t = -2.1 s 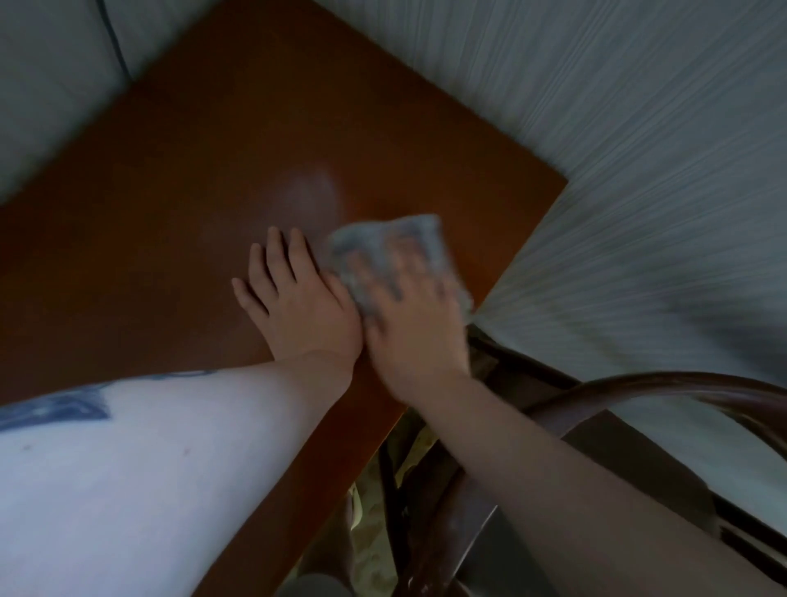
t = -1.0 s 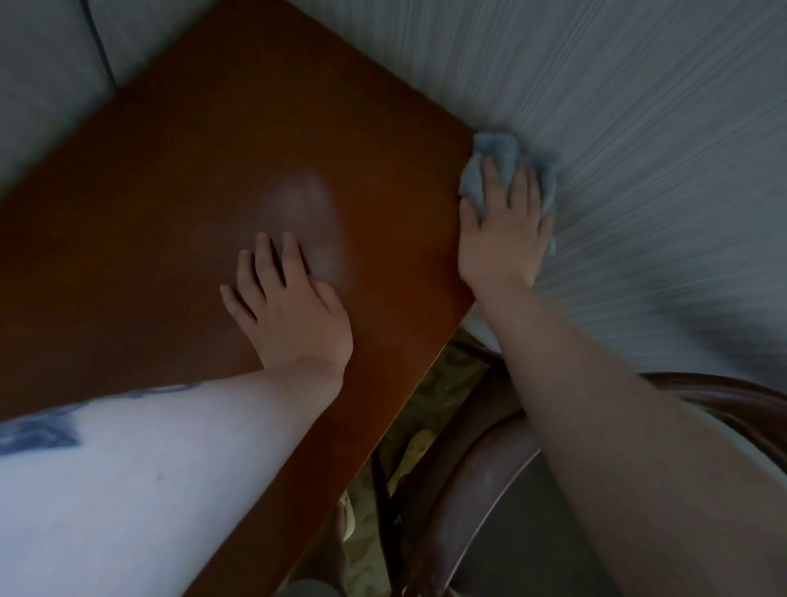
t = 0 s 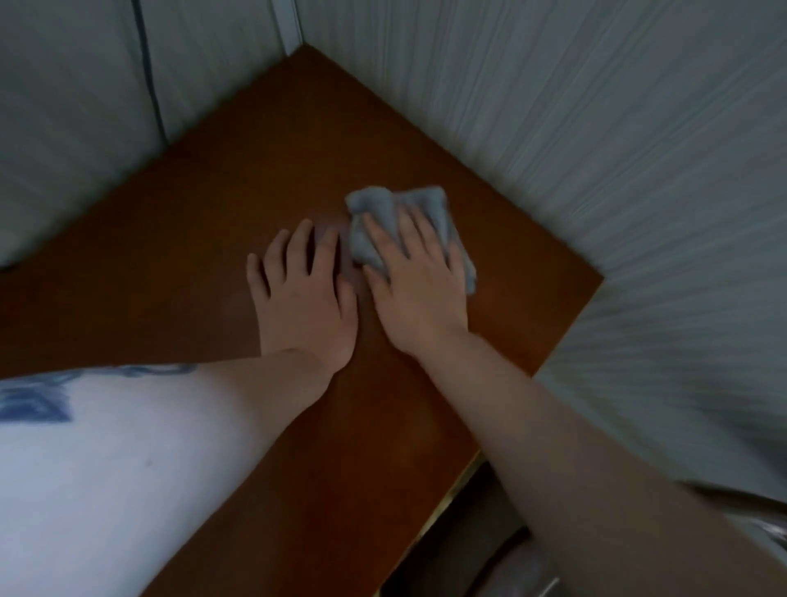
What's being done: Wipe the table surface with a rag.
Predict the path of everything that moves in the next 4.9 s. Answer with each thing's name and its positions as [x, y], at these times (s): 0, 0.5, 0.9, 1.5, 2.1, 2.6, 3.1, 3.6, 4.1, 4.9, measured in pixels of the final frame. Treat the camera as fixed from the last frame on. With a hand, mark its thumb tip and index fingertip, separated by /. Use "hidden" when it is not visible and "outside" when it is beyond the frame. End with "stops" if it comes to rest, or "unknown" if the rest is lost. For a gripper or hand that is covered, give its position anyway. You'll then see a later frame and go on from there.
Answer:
gray-blue cleaning rag: [407, 235] [409, 230] [425, 261] [523, 301] [383, 441] [324, 444] [409, 463] [259, 484] [190, 423] [187, 438]
left hand: [339, 271]/[328, 227] [340, 274]/[330, 235] [341, 278]/[331, 233] [326, 408]/[329, 358] [312, 439]/[308, 377] [204, 517]/[191, 463] [227, 504]/[203, 452] [180, 525]/[166, 467] [84, 478]/[40, 438] [93, 472]/[50, 434]
right hand: [371, 258]/[371, 207] [370, 251]/[382, 197] [388, 283]/[402, 229] [486, 317]/[505, 267] [344, 495]/[326, 429] [298, 490]/[283, 431] [362, 494]/[381, 430] [233, 546]/[205, 481] [182, 475]/[146, 425] [180, 506]/[144, 450]

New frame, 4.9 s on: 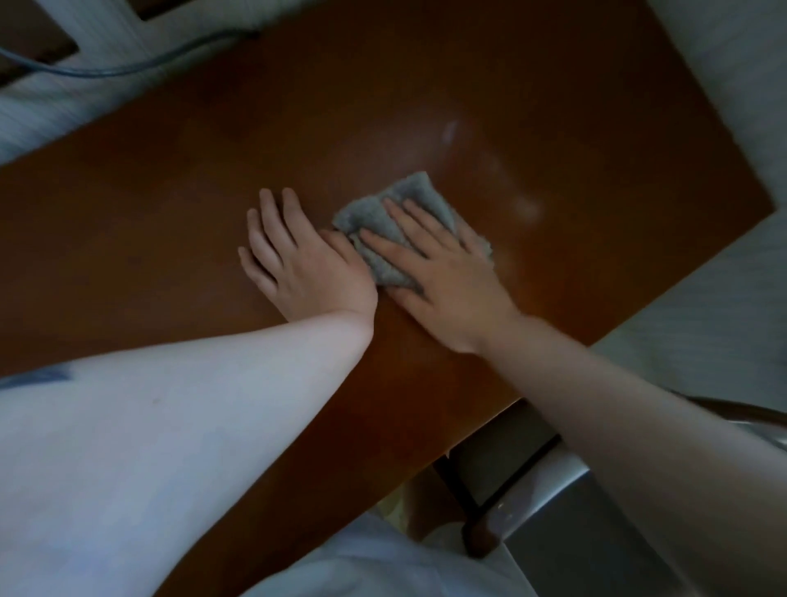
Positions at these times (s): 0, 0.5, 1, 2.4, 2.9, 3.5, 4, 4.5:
gray-blue cleaning rag: [406, 229] [424, 230] [493, 228] [466, 218] [409, 197] [435, 236] [396, 273] [432, 232]
left hand: [318, 236]/[284, 195] [317, 230]/[284, 190] [319, 237]/[287, 199] [317, 237]/[283, 193] [317, 237]/[289, 188] [357, 236]/[354, 184] [336, 295]/[336, 243] [326, 291]/[328, 238]
right hand: [386, 283]/[364, 230] [401, 278]/[384, 221] [457, 249]/[468, 193] [413, 239]/[434, 185] [380, 250]/[368, 194] [391, 260]/[406, 206] [351, 316]/[356, 259] [394, 266]/[404, 212]

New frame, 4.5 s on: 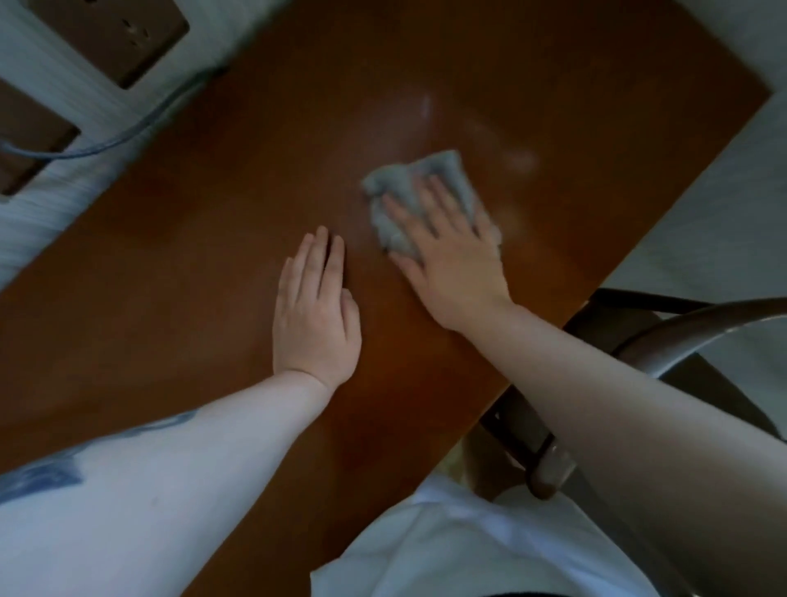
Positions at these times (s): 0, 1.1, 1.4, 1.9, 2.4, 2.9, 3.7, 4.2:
gray-blue cleaning rag: [425, 207] [387, 233] [375, 218] [323, 135] [335, 42] [405, 35] outside outside
left hand: [342, 286]/[331, 237] [341, 284]/[330, 240] [263, 209]/[237, 166] [280, 184]/[250, 151] [282, 186]/[251, 154] [281, 182]/[254, 153] [404, 59]/[368, 26] [408, 60]/[377, 23]
right hand: [399, 248]/[396, 194] [359, 279]/[341, 225] [353, 263]/[333, 209] [315, 186]/[283, 143] [319, 91]/[301, 40] [372, 70]/[371, 14] outside outside

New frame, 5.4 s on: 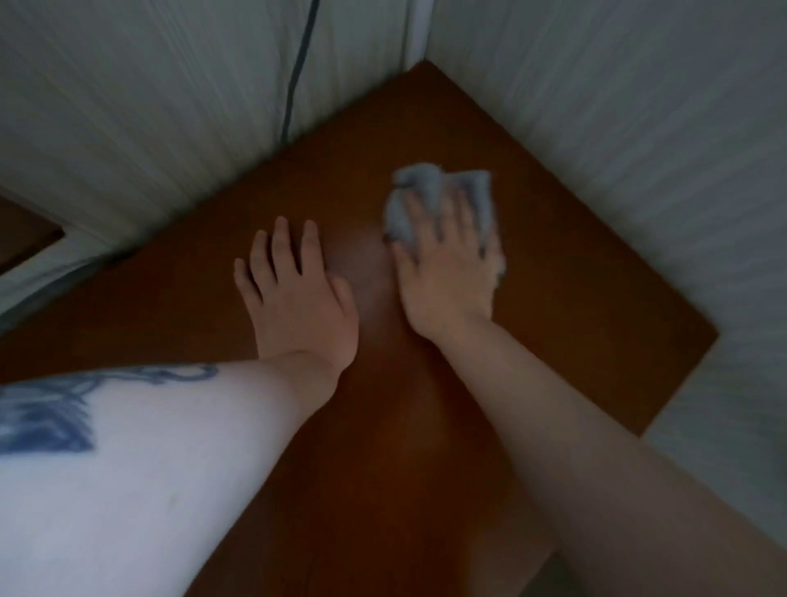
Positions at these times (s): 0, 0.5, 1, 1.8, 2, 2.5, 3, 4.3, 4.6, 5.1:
gray-blue cleaning rag: [443, 214] [496, 276] [669, 317] [635, 396] [655, 377] [617, 401] [530, 516] outside [513, 526] [491, 565]
left hand: [326, 271]/[303, 223] [466, 376]/[464, 318] [507, 381]/[492, 320] [509, 382]/[521, 322] [504, 504]/[529, 446] [460, 560]/[471, 492] [443, 560]/[469, 505] outside outside outside
right hand: [402, 235]/[415, 182] [473, 303]/[470, 247] [627, 329]/[649, 287] [628, 405]/[683, 393] [658, 380]/[691, 363] [590, 409]/[620, 382] [517, 530]/[554, 496] outside [489, 535]/[544, 498] [455, 586]/[500, 534]

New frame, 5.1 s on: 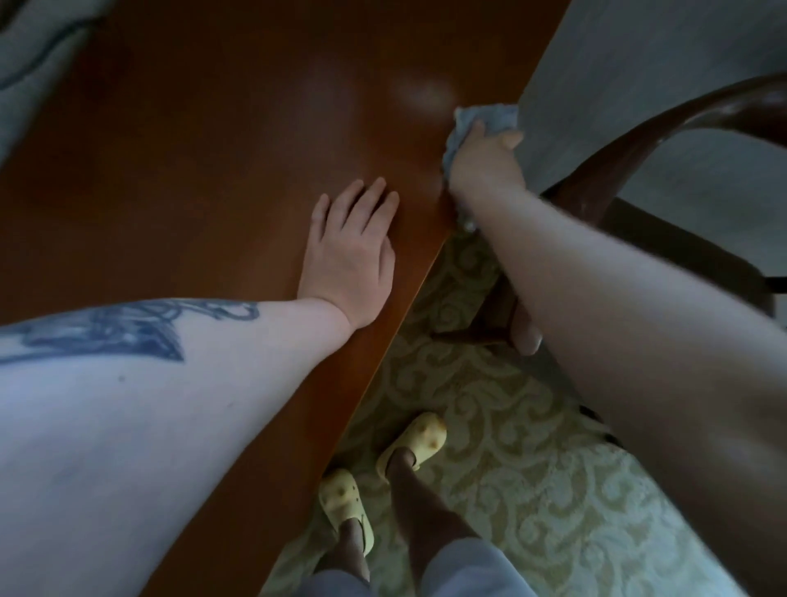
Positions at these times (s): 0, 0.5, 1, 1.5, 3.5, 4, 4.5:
gray-blue cleaning rag: [480, 143] [413, 273] [372, 352] [354, 396] [295, 498] outside outside
left hand: [382, 231]/[389, 194] [336, 334]/[347, 290] [321, 344]/[335, 299] [261, 471]/[280, 420] outside/[195, 535] unknown
right hand: [458, 167]/[481, 125] [404, 258]/[435, 251] [368, 349]/[394, 331] [354, 369]/[381, 364] [284, 511]/[325, 479] unknown

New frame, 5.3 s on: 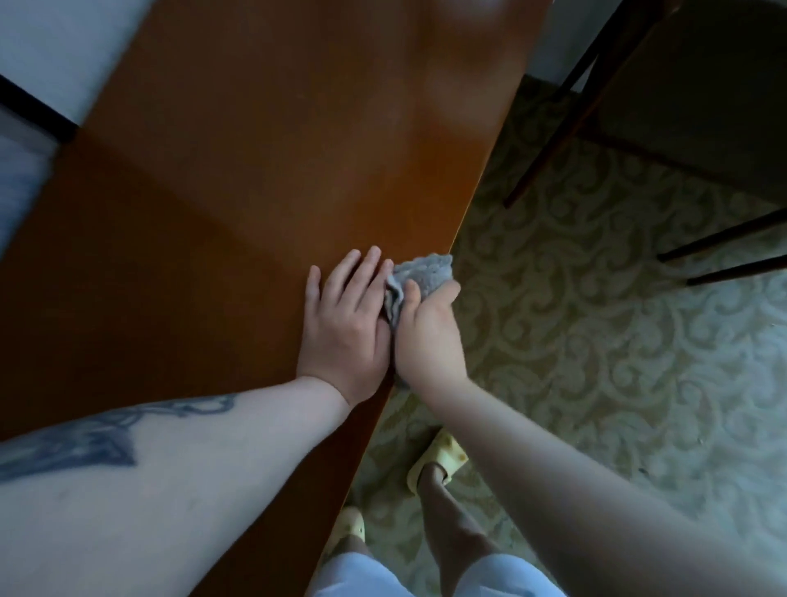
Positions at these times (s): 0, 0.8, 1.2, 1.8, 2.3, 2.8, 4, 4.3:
gray-blue cleaning rag: [418, 288] [378, 361] [368, 367] [330, 463] [339, 455] [298, 567] outside outside
left hand: [380, 304]/[385, 263] [299, 440]/[302, 383] [297, 462]/[301, 403] outside/[239, 546] outside/[240, 545] outside outside outside
right hand: [415, 280]/[434, 279] [361, 392]/[404, 336] [345, 377]/[398, 338] [311, 484]/[362, 432] [332, 472]/[365, 426] [282, 591]/[333, 535] outside outside

